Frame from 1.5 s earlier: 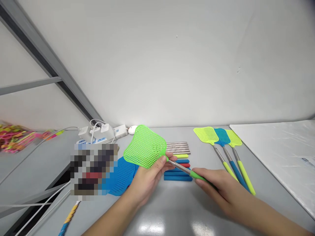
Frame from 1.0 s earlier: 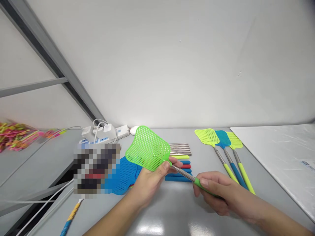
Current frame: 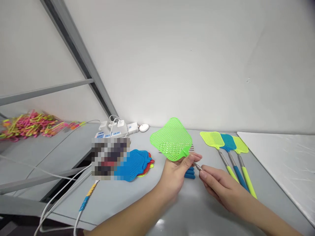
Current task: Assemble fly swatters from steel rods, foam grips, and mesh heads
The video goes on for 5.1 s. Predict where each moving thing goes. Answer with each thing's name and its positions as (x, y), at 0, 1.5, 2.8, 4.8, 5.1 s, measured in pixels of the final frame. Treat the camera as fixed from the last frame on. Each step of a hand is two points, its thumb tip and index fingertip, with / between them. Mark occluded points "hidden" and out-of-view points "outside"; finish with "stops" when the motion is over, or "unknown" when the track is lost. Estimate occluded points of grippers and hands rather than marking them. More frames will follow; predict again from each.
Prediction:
green fly swatter: (187, 156) (164, 142) (137, 134) (166, 140) (186, 141)
left hand: (195, 156)/(200, 159) (147, 130)/(154, 134) (161, 131)/(169, 135) (122, 126)/(137, 125) (120, 127)/(136, 126)
right hand: (199, 173)/(211, 187) (233, 172)/(244, 180) (237, 151)/(247, 158) unknown

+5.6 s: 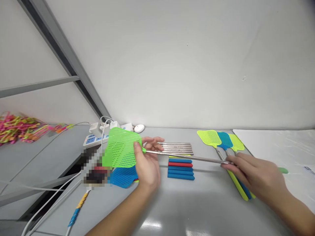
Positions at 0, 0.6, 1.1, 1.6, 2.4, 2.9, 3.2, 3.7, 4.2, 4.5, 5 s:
green fly swatter: (185, 157) (159, 169) (153, 161) (230, 141) (227, 151) (225, 151) (216, 146) stops
blue foam grip: (181, 177) (181, 177) (181, 177) (181, 177) (181, 177) (181, 177) (181, 177) (181, 177) (183, 178) (194, 198) (198, 201)
telescopic steel rod: (176, 144) (176, 144) (176, 144) (176, 144) (176, 144) (176, 144) (176, 144) (176, 144) (176, 144) (168, 143) (168, 143)
left hand: (139, 144)/(155, 144) (158, 152)/(176, 155) (151, 145)/(168, 148) (192, 176)/(200, 170) (194, 175)/(195, 180) (187, 171)/(185, 173) (185, 176)/(181, 175) (185, 176)/(181, 175) (187, 184)/(182, 182) (199, 207)/(192, 198) (207, 210)/(201, 200)
right hand: (222, 167)/(224, 164) (174, 169)/(174, 179) (182, 176)/(187, 192) (243, 171)/(240, 160) (237, 171)/(235, 166) (236, 171)/(234, 167) (235, 172)/(233, 167) (236, 172)/(233, 168) (214, 154)/(215, 153) (175, 140)/(175, 143) (170, 143)/(170, 145)

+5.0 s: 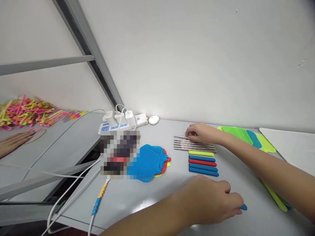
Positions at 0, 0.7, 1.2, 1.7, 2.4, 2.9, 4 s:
blue foam grip: (229, 204) (209, 174) (206, 183) (208, 189) (214, 191) hidden hidden
telescopic steel rod: (191, 138) (286, 141) (290, 158) (257, 170) (247, 184) (231, 185) (260, 211)
left hand: (243, 216)/(232, 203) (229, 179)/(222, 184) (231, 182)/(222, 189) (236, 188)/(225, 196) (234, 202)/(241, 204) (227, 200)/(239, 201) unknown
right hand: (189, 137)/(188, 139) (279, 140)/(282, 135) (286, 159)/(289, 154) (253, 170)/(249, 174) (238, 167)/(251, 200) (225, 178)/(239, 200) (264, 210)/(245, 218)

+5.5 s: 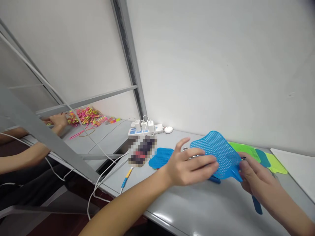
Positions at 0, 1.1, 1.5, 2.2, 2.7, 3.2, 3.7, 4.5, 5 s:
blue foam grip: (255, 200) hidden hidden (241, 181) (235, 181) (243, 192) (253, 207) hidden hidden
telescopic steel rod: (246, 172) (222, 174) (224, 174) (219, 165) (214, 164) (218, 170) (225, 177) (199, 150) (191, 159)
blue mesh swatter head: (214, 155) (195, 153) (195, 153) (186, 146) (184, 144) (192, 146) (197, 149) (162, 124) (146, 139)
left hand: (205, 168)/(215, 173) (209, 159)/(208, 175) (211, 162)/(209, 177) (202, 153)/(205, 169) (196, 148)/(201, 152) (203, 154)/(213, 163) (218, 162)/(220, 166) (178, 130)/(183, 135) (210, 157)/(202, 173)
right hand: (234, 163)/(235, 169) (222, 176)/(215, 177) (223, 176)/(216, 180) (227, 174)/(222, 172) (224, 175)/(226, 186) (222, 173)/(219, 186) (221, 169)/(225, 186) (230, 173)/(235, 182) (225, 175)/(232, 183)

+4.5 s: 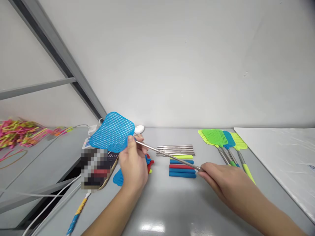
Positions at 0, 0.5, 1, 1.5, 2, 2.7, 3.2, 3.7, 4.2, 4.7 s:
blue foam grip: hidden hidden hidden outside (310, 163) outside outside outside outside hidden
telescopic steel rod: (167, 155) (158, 171) (169, 173) (173, 160) (166, 135) (170, 147) (198, 163) (259, 169) (255, 179) (297, 196)
blue mesh swatter head: (113, 132) (82, 164) outside (34, 137) (75, 95) (51, 119) (66, 155) (122, 129) (110, 149) (151, 194)
left hand: (136, 137)/(145, 141) (177, 165)/(171, 187) (130, 151)/(124, 175) (184, 150)/(182, 172) (175, 129)/(172, 147) (156, 132)/(162, 151) (178, 151)/(190, 170) (124, 145)/(143, 143) (131, 149)/(143, 154) (171, 175)/(181, 203)
right hand: (203, 173)/(209, 180) (198, 179)/(206, 183) (267, 195)/(284, 204) (261, 180)/(267, 183) (261, 160)/(272, 165) (284, 170)/(290, 170) (216, 164)/(221, 168) (253, 174)/(256, 169) (245, 176)/(247, 174) (202, 186)/(208, 184)

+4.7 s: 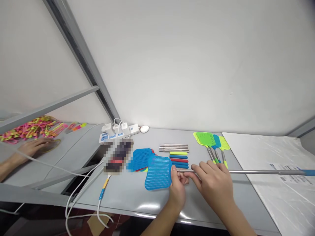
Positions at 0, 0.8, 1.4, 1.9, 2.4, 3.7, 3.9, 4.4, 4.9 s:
blue foam grip: (309, 172) hidden hidden (200, 175) (232, 163) (226, 164) hidden hidden hidden
telescopic steel rod: (236, 172) (182, 167) (185, 169) (183, 159) (224, 152) (220, 151) stops
blue mesh swatter head: (159, 172) (124, 157) (158, 159) (162, 141) (216, 138) (215, 137) stops
blue foam grip: (178, 165) (178, 165) (178, 165) (178, 165) (178, 165) (178, 165) (178, 165) (178, 171) (180, 176)
left hand: (171, 162)/(177, 181) (133, 153)/(139, 158) (165, 155)/(173, 166) (174, 143)/(178, 157) (190, 164)/(185, 173) (172, 167)/(176, 164) (171, 170)/(175, 165) (176, 176)/(174, 171) (179, 180)/(176, 177)
right hand: (191, 169)/(195, 169) (219, 181)/(219, 175) (194, 175)/(196, 180) (195, 172)/(190, 168) (232, 160)/(230, 157) (221, 161)/(220, 159) (193, 149)/(192, 148) (172, 141)/(172, 144) (168, 143)/(169, 144)

